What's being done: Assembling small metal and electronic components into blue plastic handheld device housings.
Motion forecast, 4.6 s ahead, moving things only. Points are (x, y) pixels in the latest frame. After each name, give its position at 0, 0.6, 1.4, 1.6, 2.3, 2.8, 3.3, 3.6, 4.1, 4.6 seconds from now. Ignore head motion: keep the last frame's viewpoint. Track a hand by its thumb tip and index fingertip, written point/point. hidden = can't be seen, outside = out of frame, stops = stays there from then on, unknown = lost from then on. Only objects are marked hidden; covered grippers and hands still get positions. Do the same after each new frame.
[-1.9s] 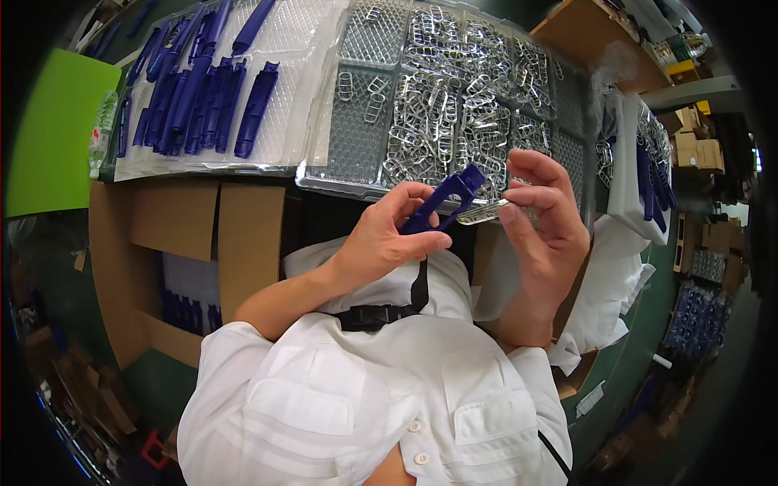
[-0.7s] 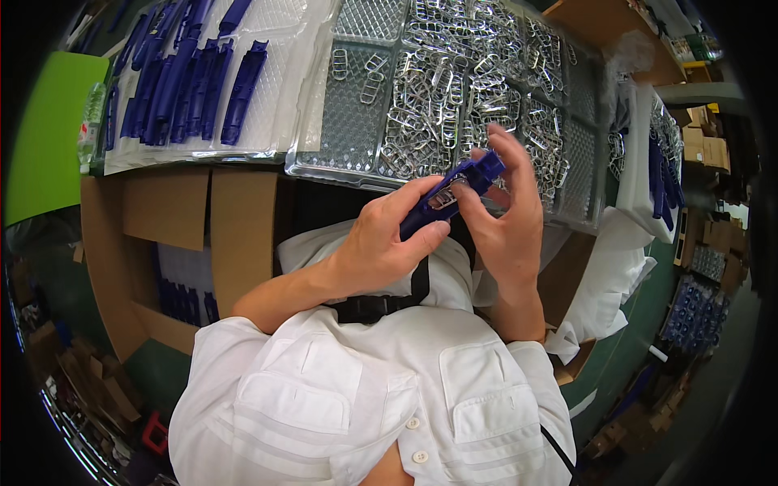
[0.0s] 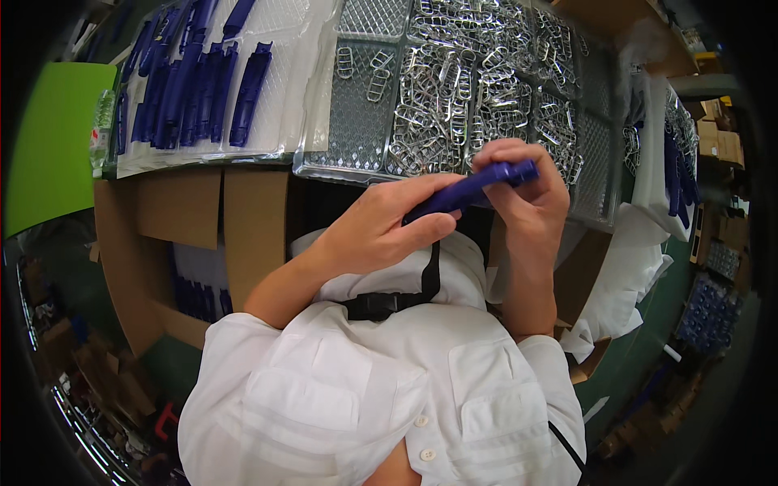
blue plastic housing shell: (469, 191) (496, 229) (502, 6) (501, 17) (472, 11) (477, 15) (546, 166) (533, 187) (514, 191) (513, 196)
oval silver metal insert: (486, 214) (517, 230) (514, 4) (511, 15) (490, 6) (493, 6) (558, 167) (551, 175) (524, 183) (518, 198)
left hand: (446, 209)/(456, 195) (449, 261)/(463, 206) (466, 41)/outside (475, 59)/(451, 10) (454, 52)/(432, 9) (458, 51)/(435, 12) (508, 211)/(509, 151) (499, 260)/(499, 178) (479, 294)/(488, 200) (471, 291)/(485, 206)
right hand: (483, 181)/(495, 160) (530, 217)/(536, 187) (546, 197)/(549, 181) (548, 200)/(549, 187) (546, 187)/(547, 174) (550, 189)/(552, 176) (580, 173)/(555, 122) (572, 177)/(537, 133) (552, 177)/(500, 140) (541, 192)/(496, 145)

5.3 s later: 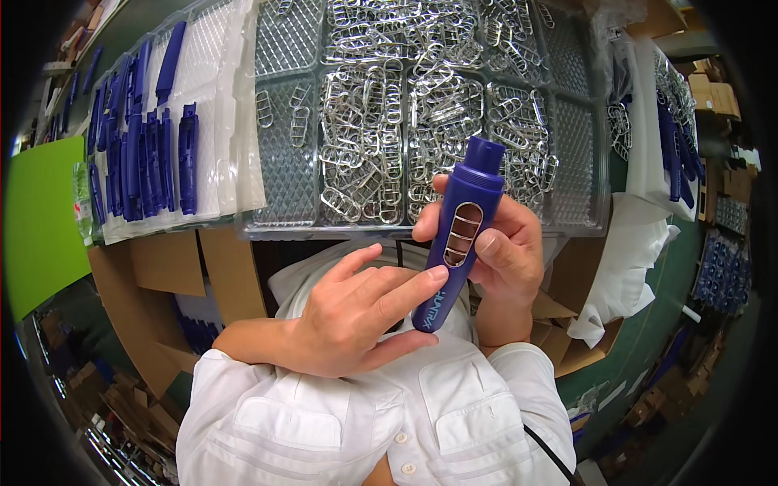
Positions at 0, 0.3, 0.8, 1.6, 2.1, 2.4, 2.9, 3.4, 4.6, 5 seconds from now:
blue plastic housing shell: (458, 236) (460, 232) (460, 227) (460, 206) (454, 225) (449, 220) outside hidden hidden hidden
oval silver metal insert: (462, 234) (464, 236) (467, 229) (462, 211) (459, 200) (456, 191) hidden hidden hidden hidden
blue plastic housing shell: hidden hidden hidden hidden hidden hidden hidden hidden (179, 334) (281, 261)
oval silver metal insert: hidden hidden hidden hidden hidden hidden hidden hidden (531, 133) (498, 213)
left hand: (428, 341)/(440, 269) (428, 335)/(440, 272) (429, 335)/(441, 271) (429, 307)/(437, 220) (409, 306)/(441, 242) (406, 294)/(439, 238) outside (124, 288)/(116, 268) (179, 343)/(174, 327) (236, 271)/(288, 227)
right hand: (484, 235)/(437, 177) (487, 235)/(439, 176) (491, 224)/(437, 174) (505, 179)/(464, 150) (496, 179)/(460, 156) (492, 169)/(457, 162) (530, 201)/(522, 158) (451, 155)/(452, 133) (543, 131)/(536, 117) (515, 201)/(509, 175)

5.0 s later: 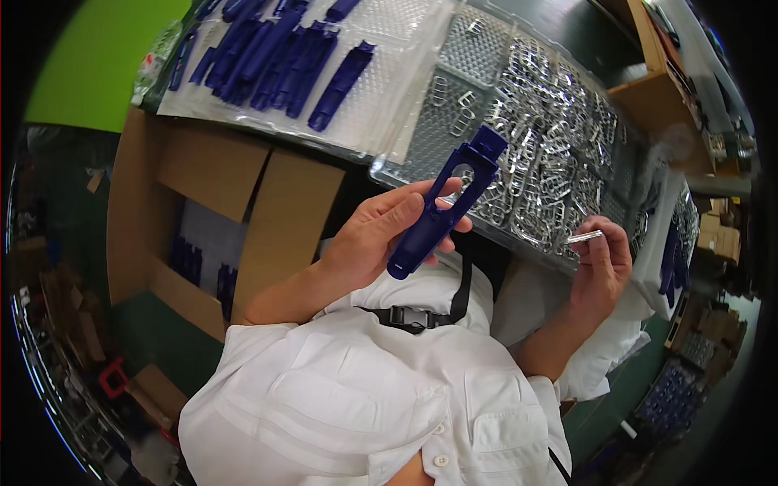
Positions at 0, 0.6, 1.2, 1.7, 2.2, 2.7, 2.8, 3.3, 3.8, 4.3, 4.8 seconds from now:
blue plastic housing shell: (446, 203) (518, 249) (513, 248) (521, 248) (515, 249) (530, 239) (530, 239) (539, 230) (542, 258) (537, 235) outside
oval silver metal insert: (585, 237) (561, 252) (538, 242) (531, 242) (523, 243) (528, 240) (524, 239) (536, 250) (549, 261) (550, 236) hidden
left hand: (412, 189)/(450, 183) (505, 229)/(521, 235) (503, 230)/(516, 234) (506, 231)/(518, 234) (505, 232)/(516, 234) (518, 250)/(517, 237) (519, 244)/(516, 240) (519, 242)/(522, 233) (509, 285)/(534, 237) (517, 254)/(537, 204) outside
right hand: (598, 232)/(598, 217) (577, 249)/(593, 243) (554, 237)/(562, 232) (550, 238)/(558, 237) (544, 237)/(553, 238) (536, 234)/(549, 213) (536, 232)/(547, 215) (548, 226)/(556, 212) (572, 251)/(566, 225) (570, 227)/(567, 205) (575, 247)/(581, 232)

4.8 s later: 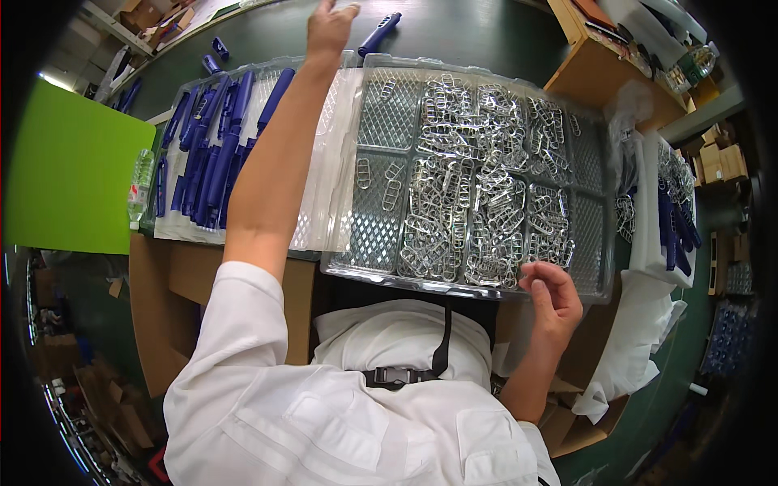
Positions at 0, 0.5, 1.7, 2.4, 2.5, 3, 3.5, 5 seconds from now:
blue plastic housing shell: hidden hidden (214, 366) (446, 297) (450, 304) (439, 256) (454, 290) (484, 274)
oval silver metal insert: hidden hidden (514, 222) (476, 327) (484, 337) (474, 311) (544, 283) (477, 284)
left hand: (353, 7)/outside (195, 303)/(198, 291) (209, 363)/(208, 359) (457, 301)/(466, 298) (461, 320)/(471, 321) (467, 293)/(472, 282) (473, 315)/(478, 266) (464, 307)/(481, 291)
right hand: (536, 280)/(538, 264) (521, 225)/(520, 205) (515, 225)/(506, 211) (472, 323)/(472, 323) (471, 344)/(473, 346) (472, 323)/(486, 300) (550, 283)/(566, 262) (500, 273)/(510, 274)

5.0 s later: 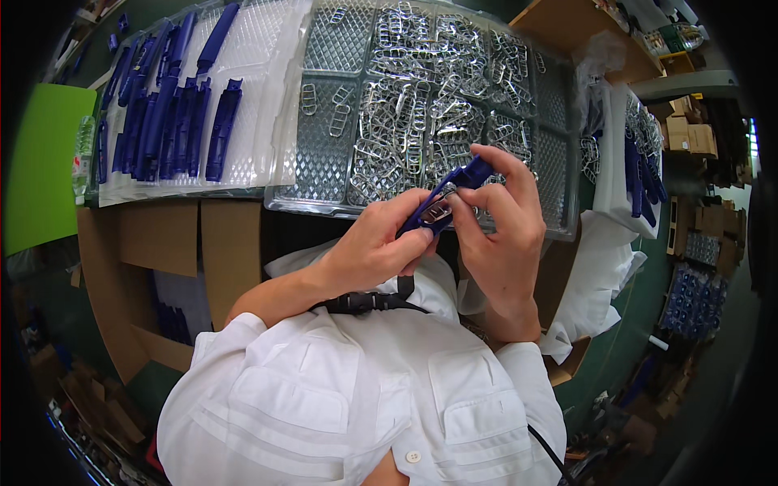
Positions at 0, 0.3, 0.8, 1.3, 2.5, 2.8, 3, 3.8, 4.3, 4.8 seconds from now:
blue plastic housing shell: (444, 198) (449, 211) (450, 205) (457, 236) (460, 153) outside hidden hidden hidden hidden
oval silver metal insert: (438, 209) (442, 218) (440, 213) (471, 235) (481, 150) hidden hidden hidden hidden hidden
left hand: (424, 237)/(441, 218) (435, 243)/(438, 224) (435, 219)/(428, 235) (422, 258)/(439, 209) (434, 174)/(436, 121) outside outside (178, 367)/(176, 361) (192, 332)/(179, 329) (173, 327)/(162, 328)
right hand: (462, 197)/(474, 197) (467, 200)/(491, 185) (449, 205)/(459, 183) (484, 227)/(500, 201) (493, 187)/(501, 165) (499, 195)/(503, 177) (485, 189)/(487, 172) (462, 116)/(446, 105) (484, 141)/(491, 139) (489, 153)/(490, 145)

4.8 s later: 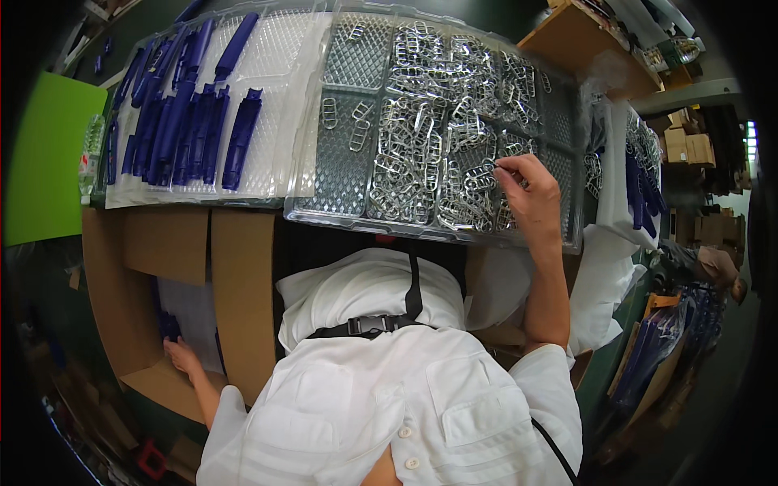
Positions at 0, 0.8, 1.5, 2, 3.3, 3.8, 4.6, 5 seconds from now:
blue plastic housing shell: (170, 328) (431, 239) (443, 235) (442, 233) (472, 242) (478, 242) (478, 230) (483, 239)
oval silver metal insert: (483, 174) (492, 240) (442, 240) (438, 238) (489, 242) (494, 240) (485, 238) (482, 252)
left hand: (176, 336)/(165, 336) (405, 224)/(442, 226) (416, 259)/(442, 233) (418, 255)/(438, 231) (438, 270)/(448, 223) (447, 266)/(456, 222) (450, 252)/(455, 214) (462, 263)/(457, 247)
right hand: (501, 170)/(502, 163) (503, 235)/(516, 221) (464, 231)/(471, 225) (462, 217)/(477, 194) (490, 232)/(508, 209) (494, 229)/(510, 207) (502, 237)/(514, 192) (481, 253)/(494, 209)

